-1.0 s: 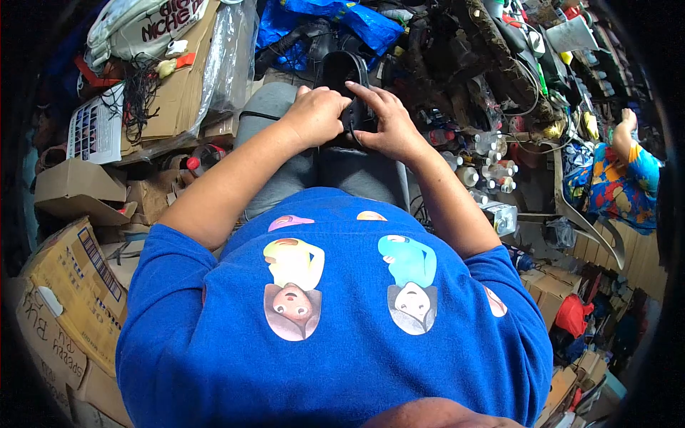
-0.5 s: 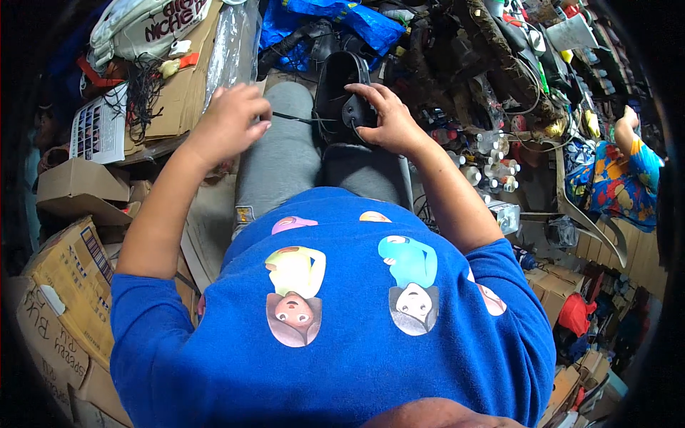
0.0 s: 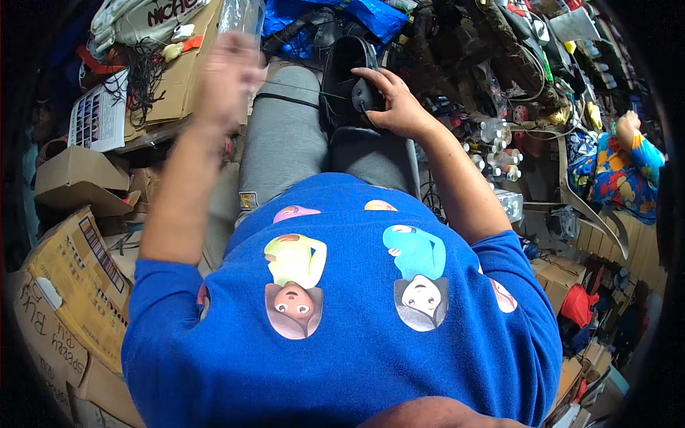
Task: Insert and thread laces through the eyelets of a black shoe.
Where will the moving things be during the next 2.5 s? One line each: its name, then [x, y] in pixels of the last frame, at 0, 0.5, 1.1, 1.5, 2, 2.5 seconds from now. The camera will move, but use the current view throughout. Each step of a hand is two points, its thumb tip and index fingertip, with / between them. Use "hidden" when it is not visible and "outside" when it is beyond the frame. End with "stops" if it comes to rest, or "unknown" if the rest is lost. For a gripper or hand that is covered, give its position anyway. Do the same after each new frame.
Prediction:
black shoelace: [294, 101] [340, 95] [366, 102] stops
left hand: [247, 47]/[243, 42] [312, 81]/[326, 72] [354, 105]/[358, 98] [355, 105]/[362, 98] [347, 106]/[355, 99] [354, 97]/[355, 91]
right hand: [370, 114]/[357, 71] [364, 113]/[364, 81] [387, 112]/[383, 81] [385, 115]/[381, 85] [376, 117]/[375, 94] [373, 115]/[374, 102]

